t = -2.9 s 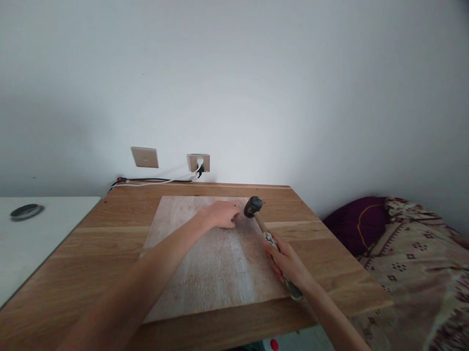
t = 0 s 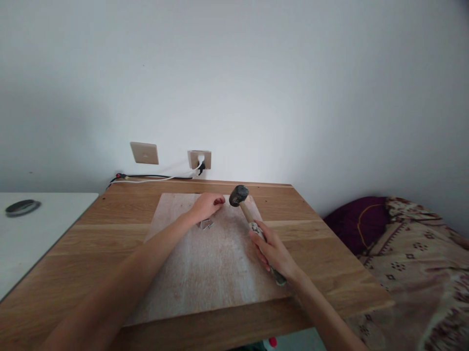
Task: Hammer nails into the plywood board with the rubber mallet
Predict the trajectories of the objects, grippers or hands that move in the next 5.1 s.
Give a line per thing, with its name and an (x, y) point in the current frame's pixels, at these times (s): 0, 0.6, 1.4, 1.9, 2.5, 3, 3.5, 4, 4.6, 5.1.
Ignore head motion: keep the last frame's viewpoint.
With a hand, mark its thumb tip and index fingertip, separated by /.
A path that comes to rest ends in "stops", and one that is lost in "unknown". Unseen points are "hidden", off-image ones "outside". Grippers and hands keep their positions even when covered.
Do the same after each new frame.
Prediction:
rubber mallet: (253, 225) (245, 225) (244, 224) (241, 223) (236, 223) (236, 224) (237, 223) (226, 223) (230, 223) (231, 221)
left hand: (220, 205)/(225, 206) (219, 207)/(224, 198) (208, 205)/(214, 205) (212, 206)/(217, 206) (205, 208)/(213, 199) (201, 226)/(207, 230) (204, 205)/(207, 206) (202, 206)/(205, 199) (203, 224)/(211, 223) (196, 204)/(199, 204)
right hand: (249, 232)/(247, 226) (239, 230)/(237, 224) (238, 230)/(237, 223) (237, 230)/(234, 222) (231, 231)/(229, 223) (232, 231)/(230, 223) (231, 230)/(229, 225) (223, 230)/(220, 222) (226, 231)/(224, 224) (225, 228)/(224, 222)

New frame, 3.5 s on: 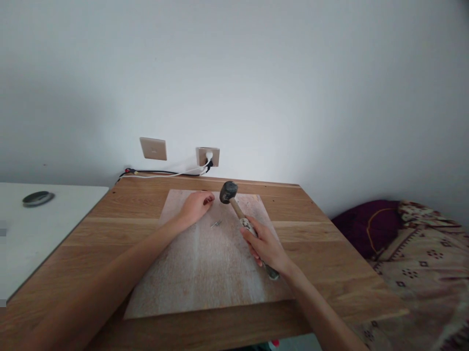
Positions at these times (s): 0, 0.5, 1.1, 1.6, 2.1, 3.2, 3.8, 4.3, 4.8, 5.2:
rubber mallet: (245, 221) (234, 221) (239, 221) (239, 219) (231, 219) (233, 218) (231, 220) (228, 219) (220, 220) (220, 220)
left hand: (211, 202)/(214, 203) (208, 203)/(212, 196) (210, 221)/(218, 220) (203, 201)/(206, 201) (205, 203)/(207, 198) (207, 220)/(206, 219) (195, 202)/(196, 208) (198, 202)/(201, 202) (196, 203)/(200, 196) (196, 203)/(199, 196)
right hand: (239, 228)/(236, 223) (231, 228)/(227, 220) (235, 229)/(231, 222) (234, 226)/(231, 220) (227, 227)/(224, 218) (227, 225)/(225, 216) (226, 228)/(224, 219) (223, 226)/(220, 216) (215, 227)/(214, 217) (214, 228)/(212, 218)

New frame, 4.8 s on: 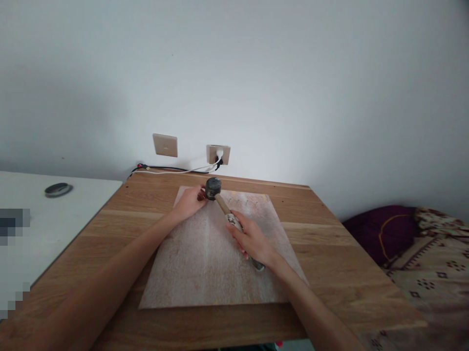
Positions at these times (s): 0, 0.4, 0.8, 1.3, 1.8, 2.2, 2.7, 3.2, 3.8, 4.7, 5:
rubber mallet: (231, 217) (230, 218) (248, 209) (249, 216) (234, 216) (220, 216) (222, 218) (269, 259) (241, 247) (250, 249) (250, 249)
plywood board: (224, 241) (224, 241) (224, 241) (224, 241) (224, 241) (224, 241) (224, 241) (224, 241) (224, 241) (264, 244) (311, 246)
left hand: (206, 200)/(209, 193) (205, 200)/(209, 193) (219, 213)/(224, 207) (216, 208)/(220, 209) (200, 199)/(201, 199) (198, 199)/(200, 191) (198, 200)/(200, 189) (198, 199)/(201, 192) (199, 198)/(201, 192) (217, 190)/(216, 191) (250, 198)/(249, 194)
right hand: (226, 225)/(224, 215) (225, 225)/(222, 216) (241, 215)/(240, 206) (244, 224)/(242, 213) (228, 224)/(225, 213) (214, 224)/(213, 213) (216, 225)/(215, 219) (266, 246)/(257, 248) (234, 245)/(233, 242) (296, 299)/(288, 276) (350, 297)/(338, 273)

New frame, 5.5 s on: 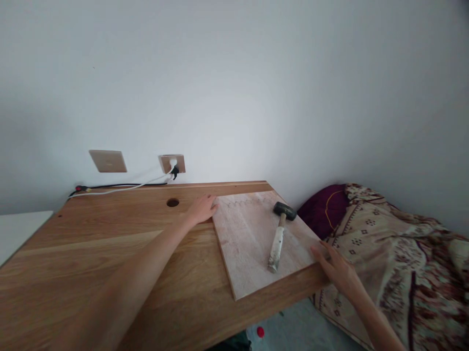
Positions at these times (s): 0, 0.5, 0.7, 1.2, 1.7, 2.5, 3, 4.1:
plywood board: (267, 235) (208, 254) (190, 260) (188, 258) stops
left hand: (216, 205)/(216, 201) (167, 206)/(166, 206) (163, 212)/(164, 209) (164, 213)/(169, 213) (171, 214)/(172, 217) (174, 198)/(169, 204) (179, 213)/(178, 215) (188, 200)/(185, 208)
right hand: (317, 252)/(312, 244) (285, 260)/(280, 247) (252, 225)/(248, 221) (214, 204)/(215, 199) (207, 208)/(207, 207) (204, 197)/(204, 200) (200, 206)/(201, 204) (201, 202)/(204, 210)

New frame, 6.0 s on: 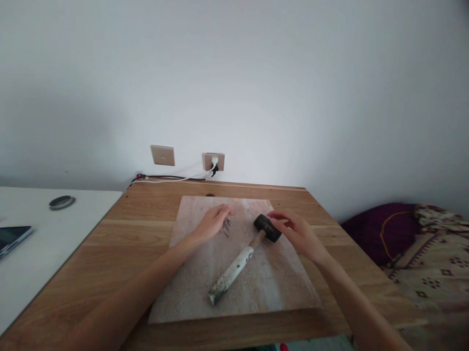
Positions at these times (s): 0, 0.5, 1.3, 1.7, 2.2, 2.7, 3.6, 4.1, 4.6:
rubber mallet: (247, 253) (247, 253) (247, 253) (247, 253) (247, 253) (247, 253) (177, 200) (163, 202) (173, 205)
plywood board: (230, 251) (231, 249) (167, 237) (165, 236) (202, 240) (234, 238) stops
left hand: (230, 205)/(233, 215) (196, 267)/(198, 268) (88, 275)/(101, 263) (93, 262)/(91, 256) (155, 269)/(146, 257) (233, 265)/(224, 248) (178, 211)/(170, 225) (167, 210)/(162, 225) (174, 215)/(170, 227)
right hand: (270, 219)/(265, 217) (277, 308)/(272, 267) (213, 299)/(209, 270) (208, 298)/(203, 273) (257, 275)/(253, 262) (291, 270)/(287, 254) (244, 221)/(236, 220) (224, 226)/(217, 229) (215, 216)/(207, 215)

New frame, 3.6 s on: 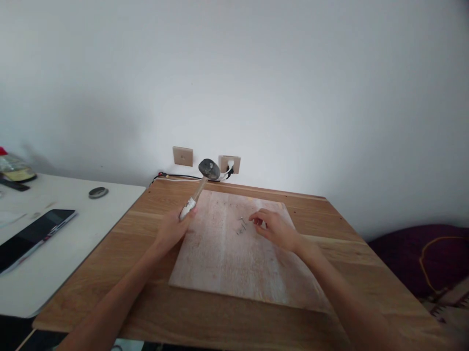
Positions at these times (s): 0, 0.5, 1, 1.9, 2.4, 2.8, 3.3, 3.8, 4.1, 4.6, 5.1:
rubber mallet: (194, 198) (182, 199) (190, 202) (192, 206) (191, 205) (192, 206) (193, 206) stops
left hand: (195, 208)/(187, 220) (185, 206)/(179, 220) (191, 212)/(187, 223) (190, 215)/(188, 223) (190, 215)/(187, 223) (190, 215)/(188, 222) (190, 217)/(190, 218) (192, 219)/(194, 215) stops
right hand: (258, 225)/(249, 223) (237, 227)/(230, 229) (228, 217)/(220, 215) (220, 204)/(215, 203) (225, 202)/(219, 203) (220, 202)/(214, 204) (219, 202)/(217, 198) (241, 208)/(236, 207) (242, 217)/(236, 217) (231, 203)/(224, 204) (227, 201)/(221, 202)

